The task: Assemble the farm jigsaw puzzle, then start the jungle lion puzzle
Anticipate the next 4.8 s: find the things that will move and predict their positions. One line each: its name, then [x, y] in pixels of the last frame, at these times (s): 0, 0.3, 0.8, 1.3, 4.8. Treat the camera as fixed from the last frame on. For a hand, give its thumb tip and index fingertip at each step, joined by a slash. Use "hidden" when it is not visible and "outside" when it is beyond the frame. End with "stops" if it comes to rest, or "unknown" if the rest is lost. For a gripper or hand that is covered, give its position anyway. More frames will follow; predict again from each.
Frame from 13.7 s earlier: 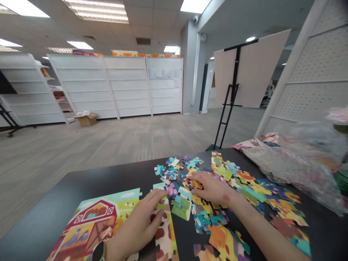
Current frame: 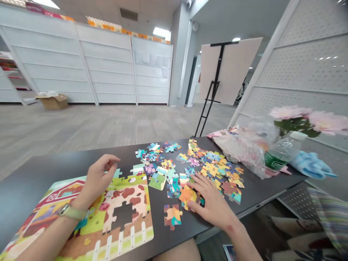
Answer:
orange lion puzzle piece: [188, 196] [198, 186] [203, 180] [202, 178] [187, 202]
right hand: [188, 203]/[186, 183] [202, 184]/[196, 181] [203, 182]/[198, 178] [200, 182]/[198, 178] [197, 179]/[195, 171]

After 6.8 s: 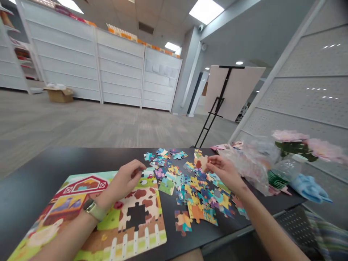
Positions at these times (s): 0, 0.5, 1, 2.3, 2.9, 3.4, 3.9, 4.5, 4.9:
cream and brown cow puzzle piece: [200, 163] [146, 204] [135, 214] [135, 216] [133, 214] stops
left hand: [143, 171]/[146, 171] [144, 192]/[147, 189] [137, 201]/[144, 196] [143, 182]/[144, 183] [138, 207]/[151, 185] [126, 167]/[129, 165] [131, 171]/[133, 170] stops
right hand: [208, 165]/[208, 163] [146, 199]/[152, 198] [145, 197]/[146, 201] [142, 212]/[144, 208] [162, 176]/[158, 181] [171, 188]/[164, 179] [179, 177]/[171, 164] [184, 165]/[177, 163] [181, 179]/[175, 174]

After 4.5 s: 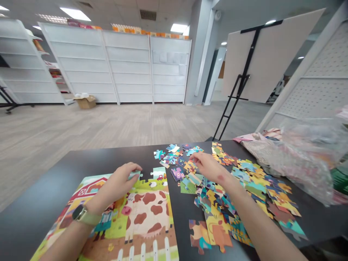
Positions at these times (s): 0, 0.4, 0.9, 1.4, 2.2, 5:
left hand: [139, 173]/[142, 172] [139, 173]/[142, 172] [139, 175]/[142, 172] [131, 169]/[138, 169] [135, 172]/[139, 170] [138, 174]/[140, 168]
right hand: [198, 163]/[189, 162] [195, 180]/[188, 174] [196, 180]/[185, 171] [190, 187]/[185, 174] [200, 162]/[196, 157] [228, 162]/[231, 160]

